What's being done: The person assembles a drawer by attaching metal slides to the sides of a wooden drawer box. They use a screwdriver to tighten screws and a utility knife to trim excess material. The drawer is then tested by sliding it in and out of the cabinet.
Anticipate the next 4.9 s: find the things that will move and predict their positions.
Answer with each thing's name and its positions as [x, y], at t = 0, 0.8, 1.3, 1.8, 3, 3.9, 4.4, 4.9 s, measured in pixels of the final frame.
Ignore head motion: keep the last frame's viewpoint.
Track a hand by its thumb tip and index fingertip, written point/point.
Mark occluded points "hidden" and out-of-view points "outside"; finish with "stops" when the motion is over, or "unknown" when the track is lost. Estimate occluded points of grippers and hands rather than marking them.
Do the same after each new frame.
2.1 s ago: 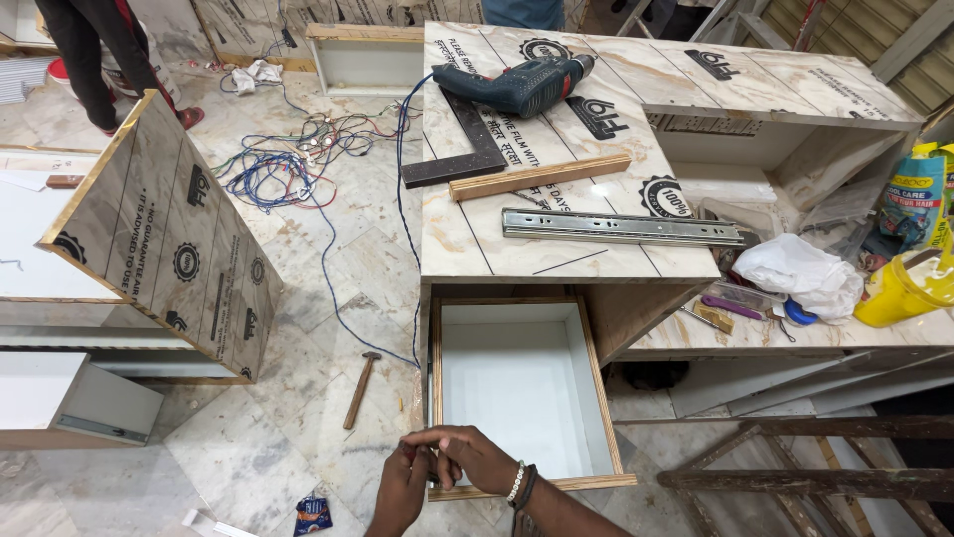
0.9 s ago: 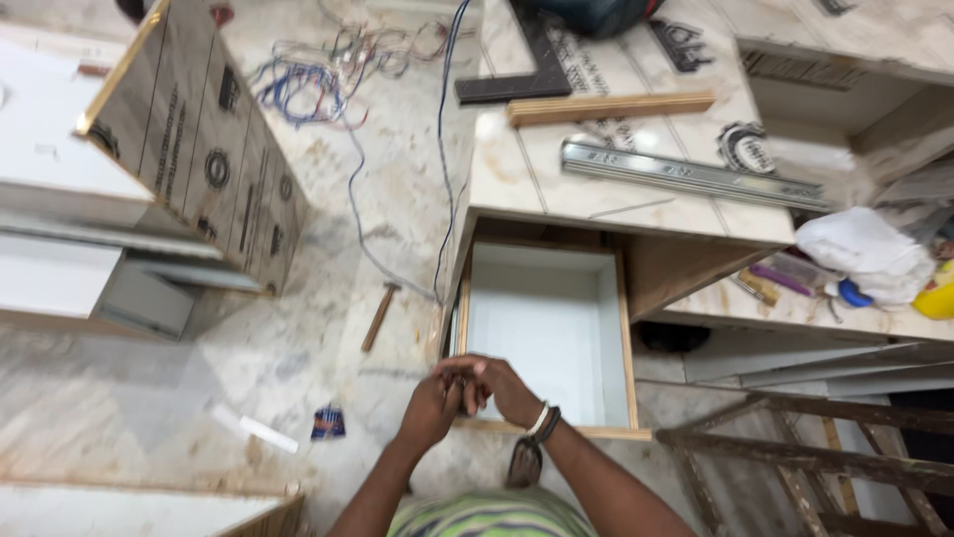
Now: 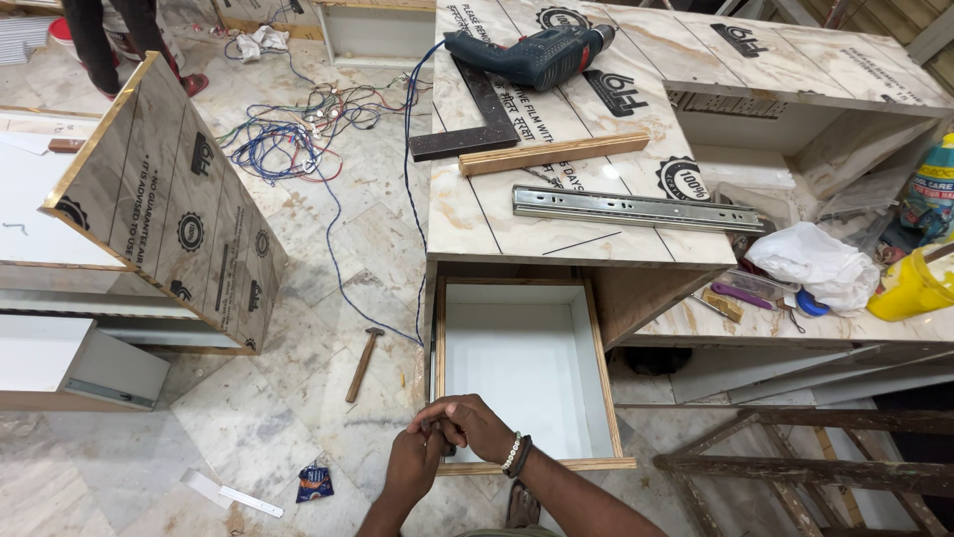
red-handled pincers: [444, 439] [448, 447] [456, 438] [464, 430] [454, 436] [447, 438] [462, 421] [452, 423]
left hand: [435, 429]/[445, 443] [442, 440]/[444, 444] [448, 443]/[441, 442] [456, 410]/[450, 420] [446, 409]/[447, 425] [449, 465]/[433, 425] [460, 485]/[446, 453] [451, 477]/[439, 454]
right hand: [447, 400]/[418, 423] [459, 418]/[425, 430] [452, 416]/[426, 440] [474, 372]/[446, 395] [458, 379]/[435, 401] [438, 410]/[423, 413] [482, 398]/[465, 360] [469, 388]/[442, 373]

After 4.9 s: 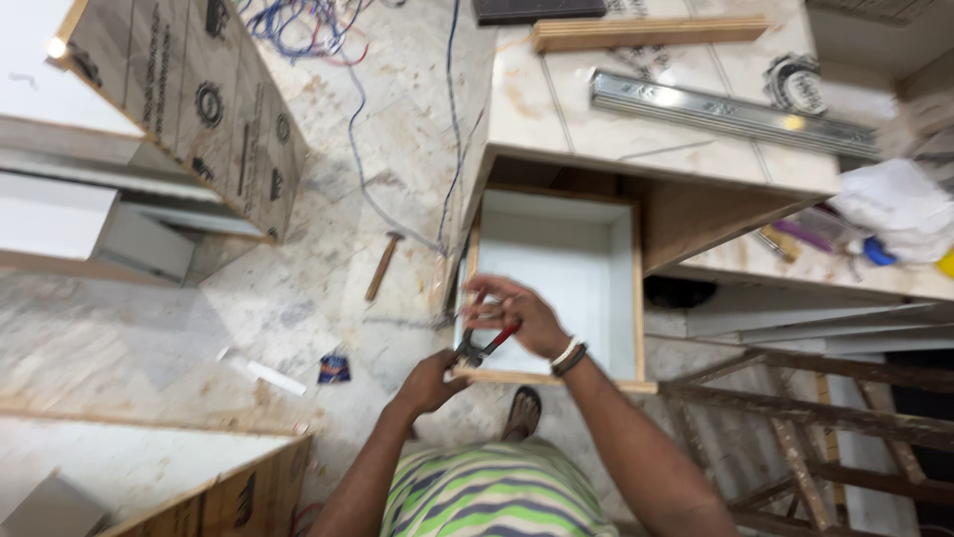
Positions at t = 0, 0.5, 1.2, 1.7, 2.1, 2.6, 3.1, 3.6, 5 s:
left hand: [470, 381]/[459, 358] [470, 372]/[458, 354] [470, 372]/[454, 351] [484, 354]/[472, 328] [478, 324]/[482, 321] [483, 330]/[488, 336] [468, 331]/[459, 311] [463, 348]/[478, 357] [460, 323]/[464, 339]
right hand: [503, 300]/[475, 282] [490, 291]/[473, 298] [484, 296]/[461, 291] [506, 279]/[480, 281] [498, 286]/[498, 262] [495, 290]/[499, 264] [507, 271]/[499, 276] [485, 262]/[475, 270] [474, 257]/[469, 264]

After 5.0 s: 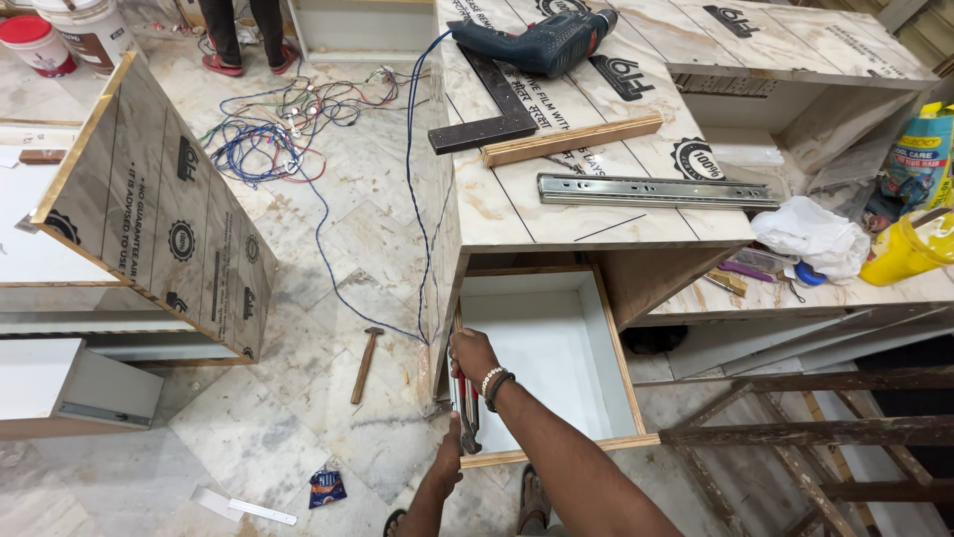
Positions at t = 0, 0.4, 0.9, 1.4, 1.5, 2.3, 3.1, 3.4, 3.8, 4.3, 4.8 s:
red-handled pincers: [467, 407] [493, 386] [696, 402] [752, 327] [726, 306] [688, 306] [699, 297] stops
left hand: [454, 409]/[459, 425] [460, 413]/[482, 438] [476, 422]/[451, 415] [476, 440]/[430, 414] [474, 439]/[430, 415] [488, 420]/[447, 392] [552, 437]/[516, 430] [552, 442]/[517, 436] [550, 440]/[515, 433] [545, 439]/[513, 432] [544, 434]/[511, 428]
right hand: [457, 341]/[454, 349] [509, 326]/[504, 329] [734, 401]/[736, 383] [796, 350]/[785, 330] [768, 330]/[756, 308] [720, 324]/[703, 328] [547, 403]/[558, 380] [561, 440]/[570, 416] [570, 442]/[581, 426] [573, 423]/[572, 422] [573, 420]/[574, 414]

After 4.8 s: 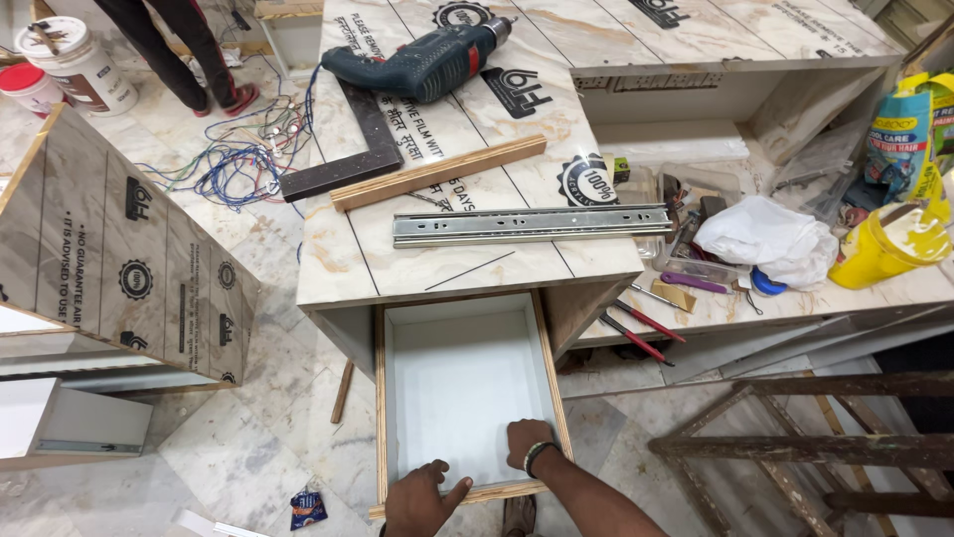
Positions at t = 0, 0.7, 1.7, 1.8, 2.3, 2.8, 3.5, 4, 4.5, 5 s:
small thin nail: hidden hidden hidden hidden hidden [471, 464] [468, 443] [475, 435] stops
left hand: [469, 480]/[441, 471] [467, 482]/[440, 475] [467, 481]/[440, 473] [467, 481]/[440, 473] [474, 473]/[460, 455] [466, 461]/[465, 464] [465, 441]/[468, 441] [469, 425]/[479, 432] stops
right hand: [519, 456]/[521, 449] [517, 439]/[518, 427] [509, 431]/[508, 433] [509, 434]/[507, 435] [486, 439]/[488, 453] [474, 461]/[479, 467] [470, 442]/[474, 452] [476, 433]/[476, 442] [473, 438]/[477, 411] [472, 445]/[466, 420]

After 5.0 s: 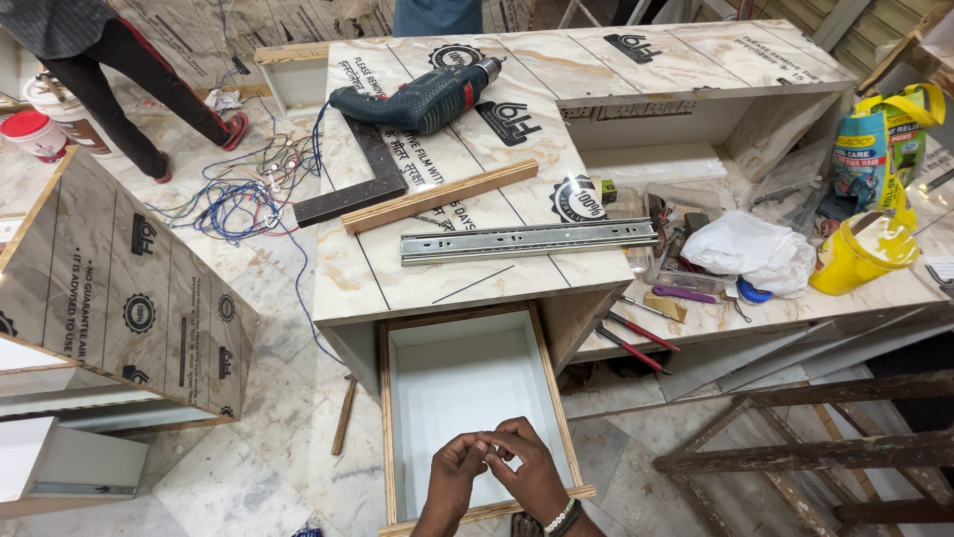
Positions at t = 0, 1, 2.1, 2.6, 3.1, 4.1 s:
left hand: [482, 442]/[492, 445] [494, 446]/[499, 442] [500, 442]/[498, 445] [503, 445]/[500, 448] [503, 445]/[497, 446] [494, 517]/[465, 506]
right hand: [486, 459]/[479, 434] [491, 446]/[485, 434] [508, 441]/[512, 444] [511, 443]/[515, 454] [509, 439]/[511, 449] [617, 323]/[619, 325]

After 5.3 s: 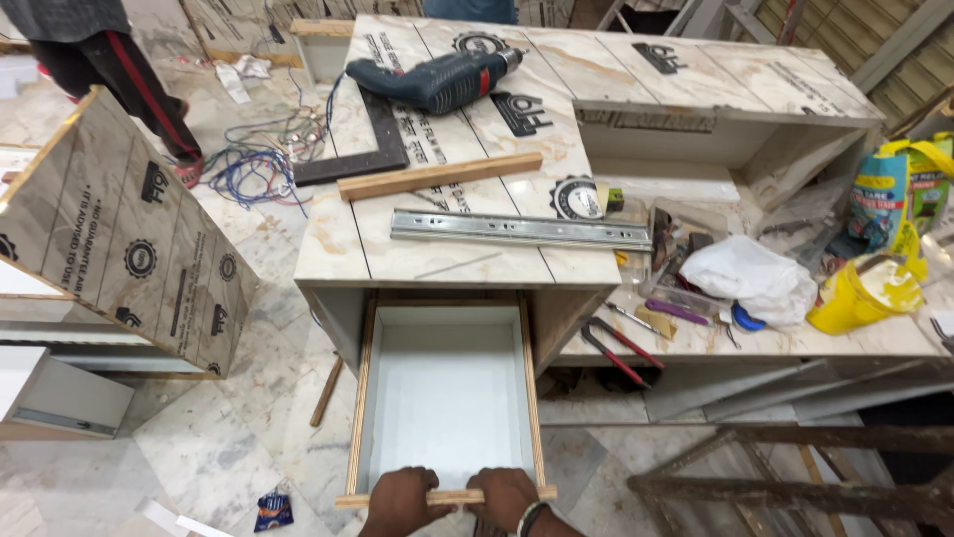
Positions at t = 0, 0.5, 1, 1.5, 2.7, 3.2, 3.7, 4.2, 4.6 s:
white-lined wooden drawer: [449, 397] [440, 396] [439, 339] [448, 345] [445, 345] [437, 352] [438, 341] [438, 352] [440, 343]
left hand: [453, 511]/[432, 487] [443, 510]/[430, 499] [434, 423]/[427, 413] [446, 398]/[438, 391] [442, 383]/[433, 369] [442, 448]/[430, 441] [437, 413]/[430, 402] [437, 385]/[429, 374] [437, 376]/[430, 363]
right hand: [467, 509]/[473, 496] [469, 500]/[474, 490] [463, 418]/[468, 406] [469, 395]/[473, 383] [464, 382]/[472, 365] [465, 444]/[471, 435] [464, 406]/[468, 395] [461, 383]/[467, 371] [460, 375]/[468, 357]

